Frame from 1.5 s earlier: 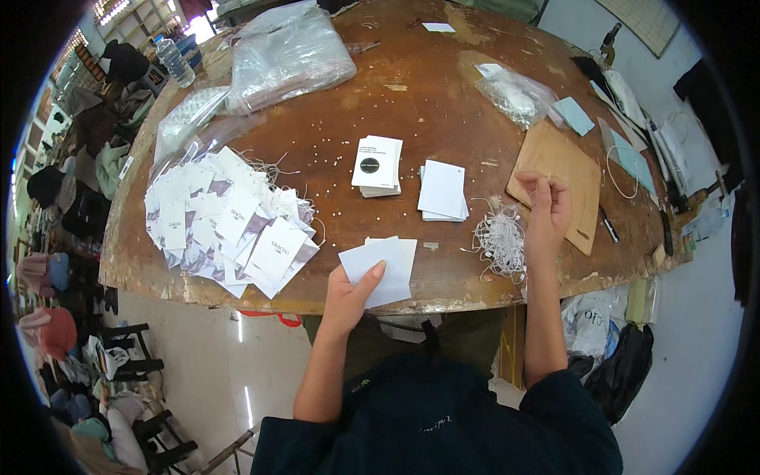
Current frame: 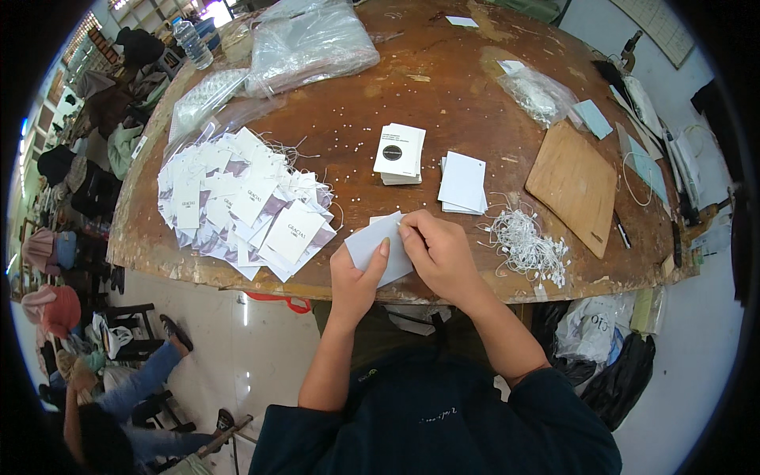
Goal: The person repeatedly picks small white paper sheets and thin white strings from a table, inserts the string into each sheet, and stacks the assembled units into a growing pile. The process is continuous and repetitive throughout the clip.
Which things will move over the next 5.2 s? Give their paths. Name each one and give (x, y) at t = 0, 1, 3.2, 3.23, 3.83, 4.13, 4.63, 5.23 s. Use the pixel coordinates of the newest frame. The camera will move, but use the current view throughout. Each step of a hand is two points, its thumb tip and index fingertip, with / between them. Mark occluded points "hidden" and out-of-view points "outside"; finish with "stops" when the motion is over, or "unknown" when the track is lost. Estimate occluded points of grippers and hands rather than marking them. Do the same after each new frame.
set of white paper tags: (380, 247) (293, 233) stops
printed card with black circle: (400, 151) (396, 151) (375, 245) (368, 245) (412, 214) (414, 214) (419, 221) (421, 229)
small white paper sheet: (463, 180) (463, 180) (416, 238) (404, 249) (395, 243) stops
left hand: (385, 244)/(382, 232) (290, 214)/(277, 196) (352, 231)/(378, 222) (352, 231)/(379, 221) (391, 237)/(398, 226) (392, 235)/(400, 226) (389, 236)/(397, 227) (388, 238)/(394, 229)
right hand: (404, 229)/(405, 229) (400, 162)/(411, 134) (444, 254)/(439, 193) (432, 271)/(421, 208) (427, 213)/(416, 218) (420, 215)/(415, 214) (438, 215)/(437, 206) (534, 226)/(532, 216)

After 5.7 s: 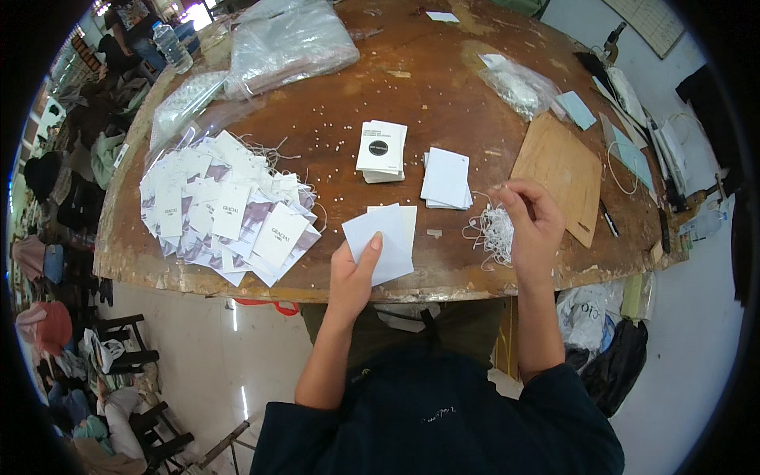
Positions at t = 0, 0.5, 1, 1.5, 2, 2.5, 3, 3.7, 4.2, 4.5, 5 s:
printed card with black circle: (407, 226) (389, 219) (383, 235) (378, 235) (259, 215) (249, 224) stops
small white paper sheet: (378, 245) (382, 248) (412, 264) (350, 252) hidden hidden hidden hidden hidden hidden hidden
printed card with black circle: (381, 147) (381, 147) (381, 147) (381, 147) (381, 147) (383, 141) (377, 145) (361, 246) (361, 243) (373, 232) (396, 214)
small white paper sheet: (445, 177) (445, 177) (445, 177) (445, 177) (445, 177) (445, 177) (445, 177) (445, 176) (401, 226) (371, 246) (377, 246)
thin white string: (489, 197) (404, 216) (406, 219) (398, 176) hidden hidden hidden hidden hidden hidden hidden
left hand: (377, 238)/(381, 227) (384, 244)/(385, 232) (391, 255)/(402, 245) (353, 245)/(342, 231) (310, 223)/(294, 203) (333, 232)/(327, 216) (334, 226)/(332, 205) (351, 233)/(365, 218) (323, 222)/(363, 208) (364, 231)/(374, 217) (378, 233)/(388, 222)
right hand: (509, 197)/(511, 193) (407, 222)/(408, 220) (418, 199)/(419, 212) (425, 118)/(425, 130) (392, 179)/(401, 136) (385, 170)/(388, 132) (380, 193)/(378, 143) (444, 208)/(448, 167) (416, 266)/(407, 187) (386, 284)/(375, 200) (411, 207)/(401, 212)

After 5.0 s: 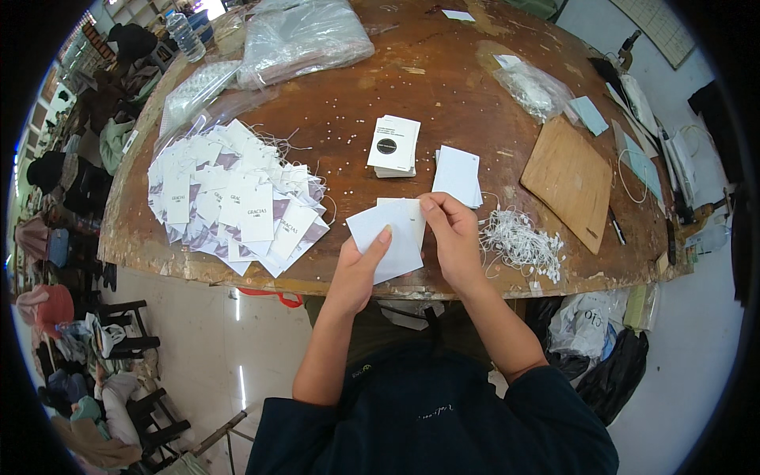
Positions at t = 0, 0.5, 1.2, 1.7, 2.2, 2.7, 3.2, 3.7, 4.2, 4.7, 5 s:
printed card with black circle: (406, 209) (405, 207) (408, 225) (411, 228) (424, 235) (459, 250) (429, 229) (383, 220) (447, 251) (410, 221) (401, 220)
small white paper sheet: (386, 241) (386, 240) (378, 241) (379, 244) (390, 250) (423, 261) (409, 251) (367, 241) (405, 267) (387, 245) (389, 245)
thin white string: hidden hidden (472, 241) (471, 251) (546, 185) (429, 208) (456, 233) (420, 239) (422, 231) (425, 222) (411, 224)
left hand: (387, 228)/(398, 218) (387, 227)/(390, 215) (377, 231)/(378, 219) (379, 235)/(381, 222) (391, 239)/(393, 226) (423, 247)/(427, 231) (403, 236)/(404, 221) (357, 232)/(353, 211) (402, 257)/(406, 242) (388, 242)/(389, 232) (391, 244)/(387, 232)
right hand: (422, 203)/(411, 208) (408, 211)/(406, 208) (475, 230)/(469, 219) (474, 245)/(466, 235) (553, 180)/(552, 169) (451, 203)/(445, 194) (473, 237)/(473, 233) (479, 236)/(481, 231) (440, 265)/(422, 260) (428, 231)/(433, 223) (416, 227)/(417, 228)

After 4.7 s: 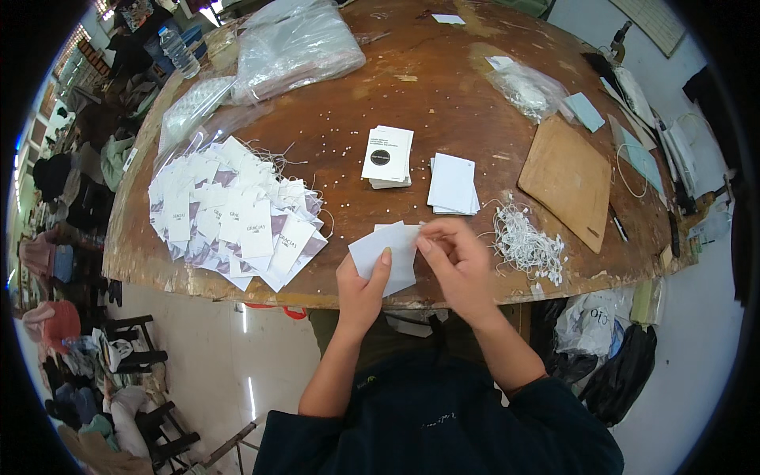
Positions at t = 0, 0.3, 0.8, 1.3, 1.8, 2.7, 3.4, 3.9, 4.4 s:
printed card with black circle: (405, 233) (396, 231) (399, 236) (387, 246) (233, 206) (225, 202) stops
small white paper sheet: (384, 258) (385, 258) (387, 257) (416, 283) hidden hidden hidden hidden hidden
printed card with black circle: (387, 154) (387, 154) (387, 154) (387, 154) (387, 155) (384, 242) (378, 246) (397, 229) (408, 224)
small white paper sheet: (452, 183) (452, 183) (452, 183) (452, 183) (452, 183) (452, 183) (456, 178) (383, 262) (385, 254)
left hand: (385, 253)/(386, 243) (388, 255)/(385, 243) (395, 258)/(391, 246) (398, 274)/(411, 264) (305, 229)/(287, 197) (367, 238)/(378, 217) (360, 238)/(375, 223) (376, 246)/(389, 234) (378, 240)/(390, 229)
right hand: (424, 241)/(429, 233) (412, 238)/(413, 238) (410, 237)/(412, 235) (405, 237)/(409, 245) (396, 195)/(406, 149) (415, 257)/(416, 194) (456, 210)/(459, 170) (401, 265)/(406, 214) (408, 229)/(401, 238)

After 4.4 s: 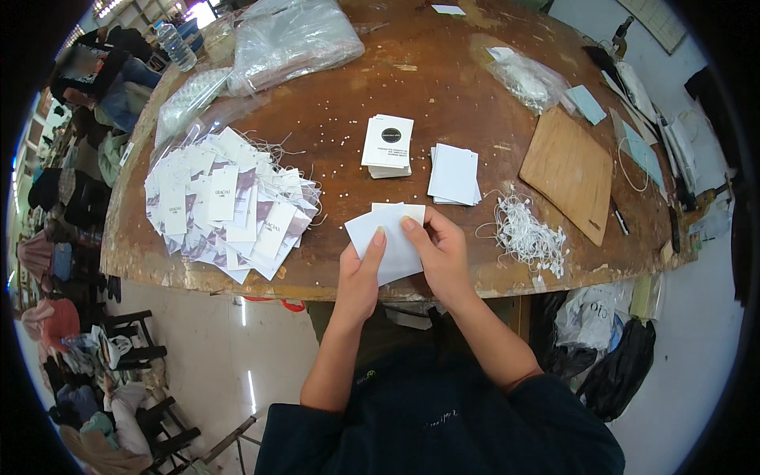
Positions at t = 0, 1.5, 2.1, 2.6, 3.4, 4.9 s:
printed card with black circle: (408, 214) (407, 231) (453, 277) (425, 253) (378, 218) (249, 203)
small white paper sheet: (385, 245) (376, 253) (418, 283) (388, 270) (370, 245) hidden
thin white string: hidden (494, 193) (386, 197) (470, 207) (395, 215) hidden
left hand: (378, 231)/(390, 219) (371, 241)/(373, 226) (413, 274)/(423, 258) (391, 260)/(393, 233) (376, 242)/(369, 222) (324, 236)/(317, 218)
right hand: (409, 220)/(401, 228) (508, 183)/(498, 175) (432, 234)/(413, 230) (501, 174)/(491, 163) (395, 220)/(399, 218) (395, 179)/(396, 140)

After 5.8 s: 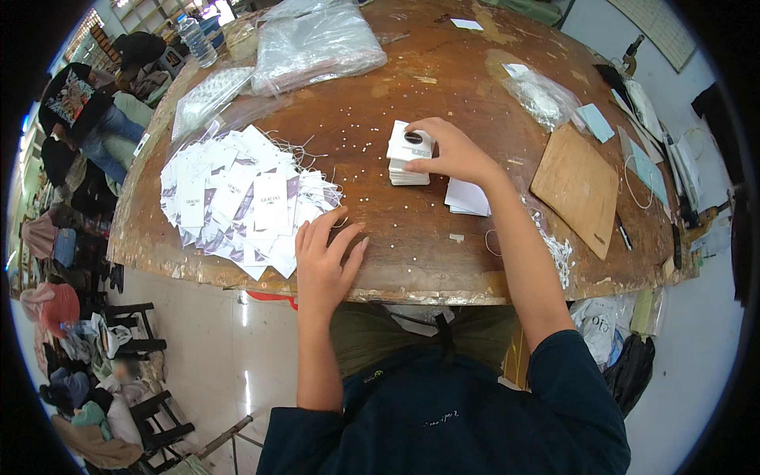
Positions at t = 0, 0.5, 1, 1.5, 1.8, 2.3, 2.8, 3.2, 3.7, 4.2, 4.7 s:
printed card with black circle: (411, 141) (420, 135) (416, 145) (417, 139) (418, 142) (417, 146) (421, 136) (438, 135) (451, 142) (439, 163) (417, 222)
small bunch of printed cards: (407, 152) (417, 144) (412, 155) (414, 147) (414, 152) (413, 156) (417, 144) (421, 144) (398, 150) (407, 153) (414, 160)
right hand: (406, 171)/(410, 131) (416, 161)/(419, 127) (412, 173)/(416, 131) (413, 160)/(420, 126) (413, 166)/(420, 128) (414, 171)/(419, 130) (415, 155)/(425, 121) (447, 139)/(423, 135) (448, 162)/(446, 144) (422, 197)/(447, 149) (421, 227)/(413, 205)

